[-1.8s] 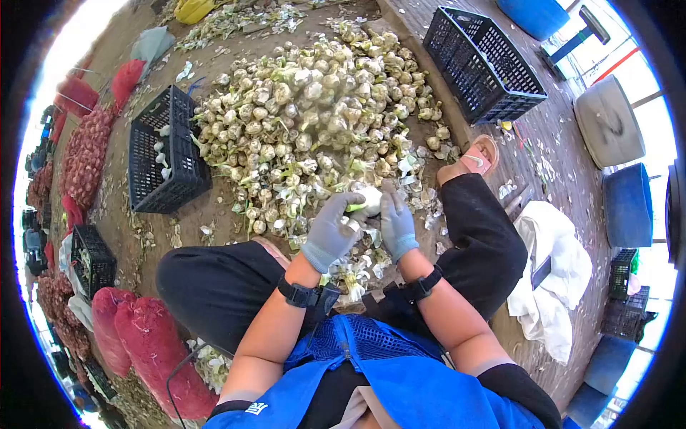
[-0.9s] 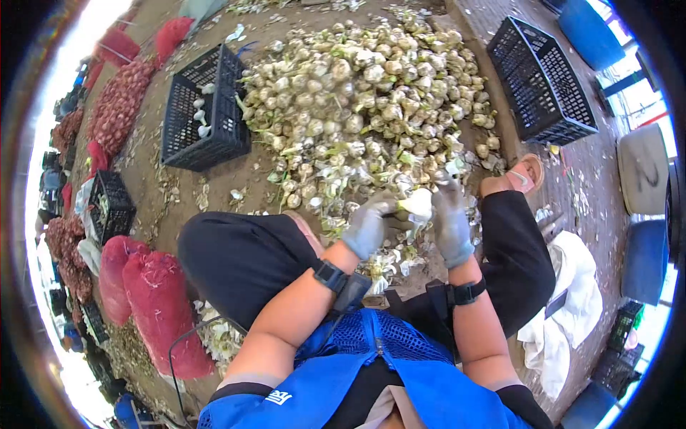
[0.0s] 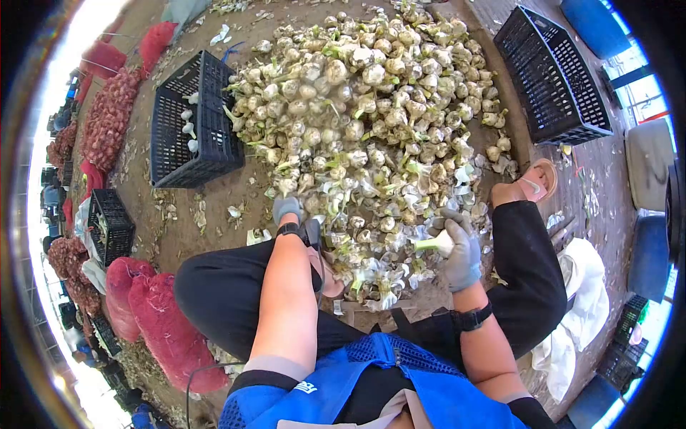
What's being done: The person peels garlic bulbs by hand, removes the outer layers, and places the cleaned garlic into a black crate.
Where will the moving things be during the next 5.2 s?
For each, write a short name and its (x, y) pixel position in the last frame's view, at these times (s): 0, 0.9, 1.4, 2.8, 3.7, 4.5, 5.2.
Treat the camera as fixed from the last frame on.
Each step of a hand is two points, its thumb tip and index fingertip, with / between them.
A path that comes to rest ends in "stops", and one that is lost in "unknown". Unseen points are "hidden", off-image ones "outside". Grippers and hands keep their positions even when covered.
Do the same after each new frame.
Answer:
garlic bulb with green stem: (443, 245) hidden hidden hidden (457, 266) (469, 244) (385, 191)
garlic bulb with green stem: hidden (456, 251) (446, 266) (431, 240) (434, 232) (426, 233) (348, 186)
left hand: (294, 199)/(290, 201) (424, 243)/(438, 222) (433, 265)/(437, 227) (424, 264)/(429, 239) (404, 235)/(408, 220) (400, 239)/(417, 232) (338, 197)/(347, 178)
right hand: (450, 224)/(443, 213) (437, 265)/(467, 231) (445, 271)/(460, 272) (443, 240)/(433, 236) (465, 241)/(460, 231) (440, 256)/(441, 236) (463, 225)/(454, 221)

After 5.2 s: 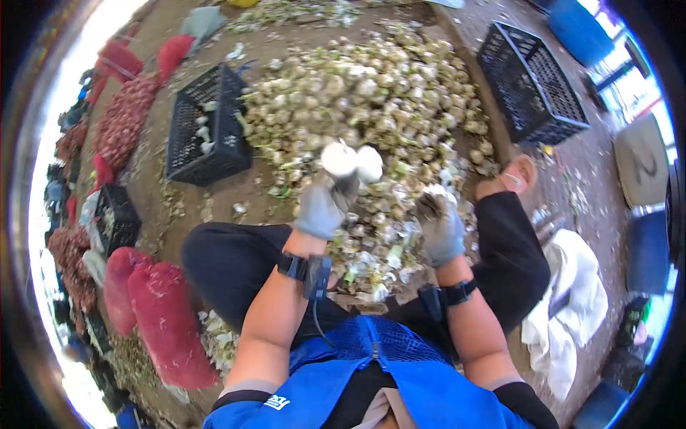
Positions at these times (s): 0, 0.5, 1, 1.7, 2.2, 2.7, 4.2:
garlic bulb with green stem: hidden hidden hidden (413, 189) (414, 202) (416, 204) (404, 200)
left hand: (330, 167)/(338, 154) (216, 111)/(215, 109) (298, 198)/(304, 194) (397, 187)/(400, 175) (364, 176)/(370, 161) (161, 220)/(167, 190) (387, 195)/(384, 174)
right hand: (438, 198)/(430, 195) (372, 239)/(381, 236) (398, 239)/(408, 216) (402, 203)/(414, 182) (403, 212)/(420, 190) (406, 213)/(420, 190) (395, 215)/(412, 188)

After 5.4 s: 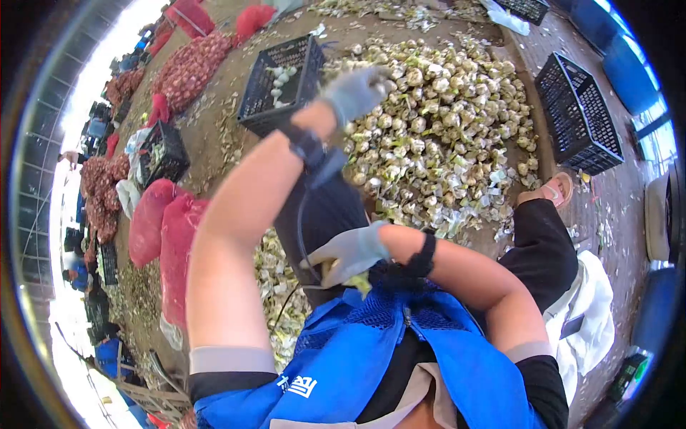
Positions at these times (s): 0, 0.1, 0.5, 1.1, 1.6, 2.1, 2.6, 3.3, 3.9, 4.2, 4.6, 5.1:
garlic bulb with green stem: (358, 280) (404, 254) (480, 179) (482, 169) (474, 171) (476, 172) (476, 181) (474, 176) (473, 162) (472, 165) (463, 166) hidden
small knife: hidden hidden hidden (462, 162) (460, 171) hidden hidden hidden (492, 178) hidden hidden hidden
left hand: (386, 86)/(388, 75) (404, 109)/(403, 97) (459, 176)/(470, 155) (468, 167)/(470, 149) (464, 154)/(469, 150) (458, 162)/(462, 145) (456, 180)/(470, 176) (466, 177)/(466, 168) (453, 159)/(456, 155) (451, 161)/(454, 159) (444, 162)/(455, 165) (422, 136)/(419, 124)
right hand: (333, 286)/(318, 274) (374, 253)/(361, 241) (478, 179)/(478, 161) (486, 167)/(478, 162) (474, 182)/(479, 162) (471, 179)/(481, 161) (489, 165)/(470, 163) (487, 174)/(484, 166) (501, 171)/(496, 174) (486, 165)/(482, 171) (476, 180)/(485, 161) (471, 189)/(473, 186)

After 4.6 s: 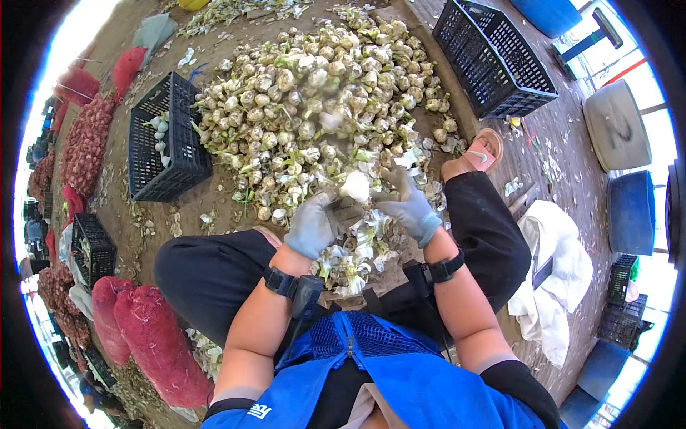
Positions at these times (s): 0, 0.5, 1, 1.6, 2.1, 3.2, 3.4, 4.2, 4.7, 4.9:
garlic bulb with green stem: (356, 188) hidden hidden (392, 228) hidden hidden hidden (393, 219) (382, 231) (388, 212)
garlic bulb with green stem: hidden hidden hidden (372, 204) (383, 197) (378, 200) (380, 198) (380, 193) (367, 207) (381, 186)
left hand: (331, 193)/(347, 190) (295, 171)/(289, 156) (314, 177)/(309, 160) (353, 206)/(355, 190) (357, 195)/(364, 184) (361, 192)/(362, 178) (359, 192)/(360, 176) (364, 209)/(374, 201) (326, 214)/(334, 180) (373, 218)/(369, 188)
right hand: (376, 201)/(384, 168) (384, 185)/(386, 179) (347, 217)/(358, 209) (383, 194)/(373, 182) (376, 211)/(387, 185) (377, 212)/(382, 198) (375, 210)/(382, 195) (395, 180)/(376, 192) (380, 199)/(363, 212) (392, 184)/(383, 185)

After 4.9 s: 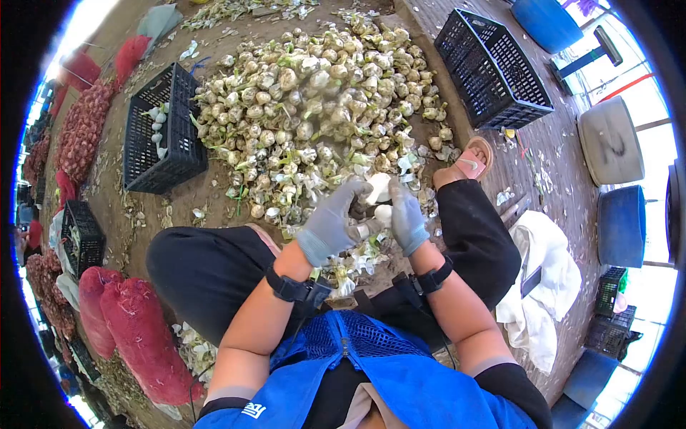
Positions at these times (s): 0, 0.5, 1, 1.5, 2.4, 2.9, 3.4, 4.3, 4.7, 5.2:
garlic bulb with green stem: (384, 214) (379, 227) (410, 199) (406, 198) (398, 197) (154, 109) hidden hidden hidden hidden
garlic bulb with green stem: (378, 188) (365, 187) (368, 185) (364, 183) (375, 207) (169, 103) hidden hidden hidden hidden
small knife: hidden hidden (398, 179) (389, 197) hidden hidden hidden hidden hidden hidden
left hand: (370, 219)/(368, 188) (349, 202)/(352, 189) (342, 193)/(344, 187) (333, 192)/(352, 182) (353, 211)/(363, 194) (168, 124)/(168, 119) (271, 162)/(261, 127) (298, 162)/(298, 141) (302, 178)/(307, 152) (332, 204)/(342, 185)
right hand: (389, 186)/(379, 188) (376, 197)/(374, 185) (411, 179)/(410, 180) (377, 203)/(380, 173) (407, 180)/(399, 176) (379, 190)/(373, 190) (350, 197)/(353, 185) (352, 200)/(351, 186) (357, 208)/(363, 187) (343, 185)/(343, 156)

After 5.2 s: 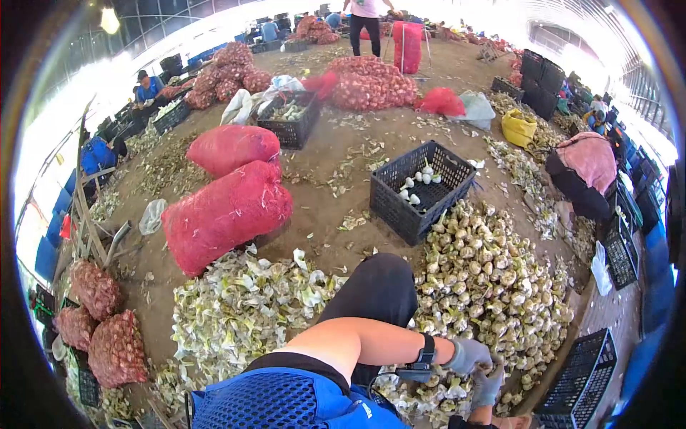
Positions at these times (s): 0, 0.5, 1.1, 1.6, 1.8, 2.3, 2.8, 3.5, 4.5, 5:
garlic bulb with green stem: hidden (479, 392) (488, 392) (487, 392) (490, 391) (479, 397) (483, 395) (492, 379) (495, 350) (471, 200)
left hand: (471, 371)/(484, 369) (481, 382)/(490, 383) (496, 380)/(503, 374) (494, 381)/(501, 374) (488, 380)/(498, 372) (482, 386)/(491, 385) (457, 346)/(472, 338) (485, 375)/(491, 375) (489, 336)/(494, 343) (475, 265)/(476, 256)
right hand: (474, 367)/(492, 355) (496, 390)/(487, 382) (477, 392)/(498, 393) (474, 391)/(496, 393) (484, 394)/(503, 386) (499, 390)/(489, 379) (504, 394)/(497, 379) (484, 389)/(482, 391) (477, 394)/(479, 388) (497, 398)/(501, 393)

